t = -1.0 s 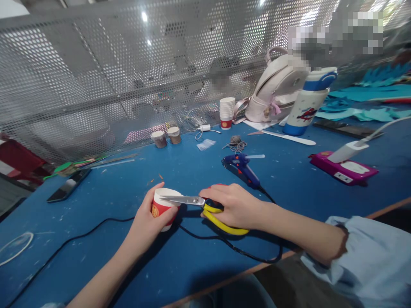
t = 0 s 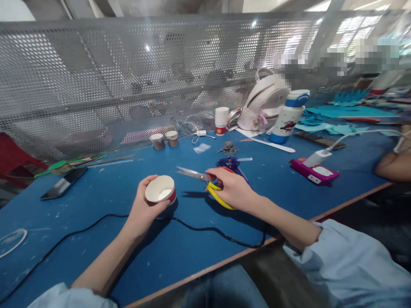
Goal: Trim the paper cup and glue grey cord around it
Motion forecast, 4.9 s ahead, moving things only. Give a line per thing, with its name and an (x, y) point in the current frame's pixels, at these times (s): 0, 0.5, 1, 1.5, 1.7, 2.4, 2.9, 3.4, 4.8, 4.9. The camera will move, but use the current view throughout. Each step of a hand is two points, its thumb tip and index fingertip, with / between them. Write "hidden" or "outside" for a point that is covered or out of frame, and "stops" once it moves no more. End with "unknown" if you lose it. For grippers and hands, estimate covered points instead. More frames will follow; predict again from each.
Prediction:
trimmed red paper cup: (161, 191) (162, 193) (164, 194) (164, 194) (165, 195) (166, 196) (167, 196) (168, 199) (169, 202) (169, 202)
yellow and red scissors: (209, 179) (200, 193) (200, 192) (200, 192) (201, 191) (203, 190) (202, 190) (203, 190) (206, 193) (206, 193)
left hand: (171, 198)/(157, 177) (174, 199)/(157, 179) (173, 200)/(159, 179) (174, 201)/(159, 179) (175, 202)/(160, 179) (176, 203)/(162, 180) (175, 204)/(163, 180) (176, 207)/(166, 181) (176, 211)/(168, 181) (175, 211)/(168, 181)
right hand: (209, 186)/(205, 175) (197, 207)/(199, 193) (197, 203)/(198, 192) (197, 205)/(199, 194) (197, 203)/(200, 192) (202, 202)/(203, 191) (202, 202)/(201, 191) (205, 201)/(203, 192) (205, 207)/(204, 193) (205, 207)/(204, 194)

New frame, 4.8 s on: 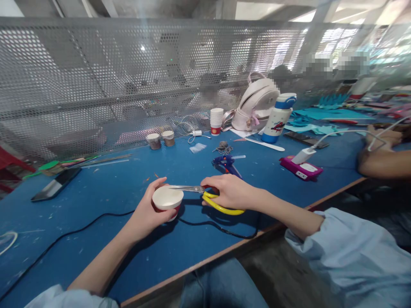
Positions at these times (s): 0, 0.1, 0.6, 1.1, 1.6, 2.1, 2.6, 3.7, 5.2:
trimmed red paper cup: (168, 200) (168, 200) (167, 201) (167, 201) (167, 201) (166, 200) (151, 186) (146, 191) (146, 191)
yellow and red scissors: (203, 190) (203, 190) (203, 191) (204, 192) (203, 193) (206, 187) (202, 187) (195, 175) (243, 159)
left hand: (174, 208)/(166, 180) (174, 208)/(166, 180) (174, 208)/(166, 178) (174, 209)/(166, 179) (173, 208)/(165, 178) (173, 207)/(163, 177) (159, 187)/(154, 180) (130, 178)/(138, 175) (129, 193)/(131, 187)
right hand: (203, 204)/(201, 191) (203, 204)/(201, 191) (202, 207)/(201, 193) (203, 207)/(203, 197) (202, 209)/(203, 196) (205, 197)/(204, 187) (207, 195)/(203, 185) (198, 182)/(198, 172) (244, 163)/(247, 159)

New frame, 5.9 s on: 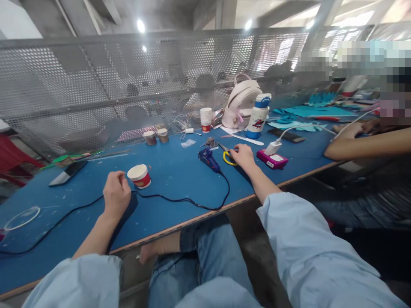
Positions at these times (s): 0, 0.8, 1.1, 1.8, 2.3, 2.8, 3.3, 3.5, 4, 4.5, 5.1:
trimmed red paper cup: (139, 176) (138, 175) (146, 168) (154, 166) (154, 166) (151, 166) (139, 165) stops
grey cord: (210, 145) (210, 145) (210, 145) (212, 147) (212, 132) (200, 97) (148, 97) (143, 142) (152, 194) stops
left hand: (124, 177)/(126, 173) (140, 180)/(140, 181) (146, 175)/(148, 174) (155, 173)/(160, 167) (155, 174)/(157, 167) (151, 174)/(153, 170) (139, 170)/(140, 168) (142, 168)/(141, 160) (148, 168)/(151, 172) (140, 171)/(147, 169) (140, 171)/(149, 168)
right hand: (231, 151)/(233, 150) (243, 140)/(241, 140) (228, 116)/(226, 114) (213, 141)/(214, 139) (213, 112)/(215, 116) (196, 60)/(193, 63) (153, 11)/(134, 35) (129, 79)/(129, 86) (168, 164)/(163, 159) (160, 185)/(159, 187) (164, 181)/(160, 187)

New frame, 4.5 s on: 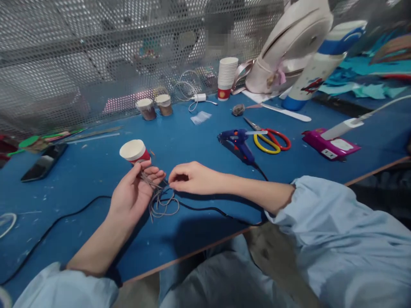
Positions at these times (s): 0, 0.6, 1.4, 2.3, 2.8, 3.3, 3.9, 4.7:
grey cord: (161, 197) (164, 196) (150, 180) (110, 211) (111, 188) (137, 192) (112, 196) (114, 195)
left hand: (140, 166)/(150, 164) (140, 166)/(153, 165) (83, 162)/(82, 150) (198, 185)/(194, 174) unknown
right hand: (171, 186)/(170, 187) (175, 178)/(170, 187) (188, 137)/(189, 140) (181, 143)/(183, 145) (181, 149)/(188, 149) (179, 150)/(181, 157) (179, 180)/(177, 186) (175, 168)/(178, 171)

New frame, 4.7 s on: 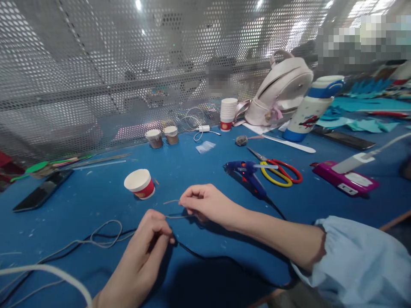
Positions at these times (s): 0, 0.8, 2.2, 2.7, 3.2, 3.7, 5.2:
trimmed red paper cup: (140, 184) (140, 184) (140, 184) (140, 184) (140, 184) (152, 185) (162, 200)
grey cord: (108, 233) (105, 235) (104, 235) (103, 235) (98, 236) (90, 240) (96, 241)
left hand: (165, 232)/(171, 241) (168, 223)/(180, 226) (170, 224)/(175, 225) (174, 225)/(176, 230) (158, 214)/(155, 233) (150, 191)/(152, 192) (162, 209)/(162, 212)
right hand: (179, 202)/(183, 206) (179, 203)/(182, 208) (184, 217)/(180, 223) (179, 232)/(169, 225) (176, 216)/(178, 223) (180, 202)/(181, 207) (175, 211)/(173, 218)

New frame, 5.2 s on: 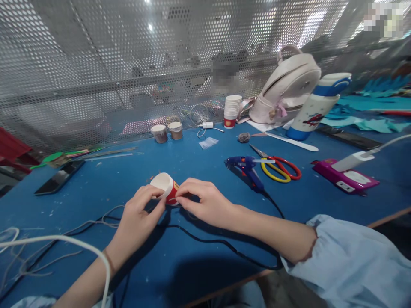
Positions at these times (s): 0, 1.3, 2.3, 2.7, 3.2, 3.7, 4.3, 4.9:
blue hot glue gun: (244, 169) (244, 169) (204, 192) (199, 202) (198, 202) (197, 206) (197, 206) (200, 200)
left hand: (166, 196)/(166, 199) (158, 194)/(157, 195) (159, 193)/(158, 199) (162, 195)/(163, 199) (165, 196)/(165, 200) stops
right hand: (178, 198)/(176, 204) (218, 221)/(211, 215) (198, 200)/(202, 201) (192, 211)/(200, 211) (192, 210)/(199, 210) (194, 214)/(198, 213) (194, 216)/(198, 214) (196, 210)/(200, 209)

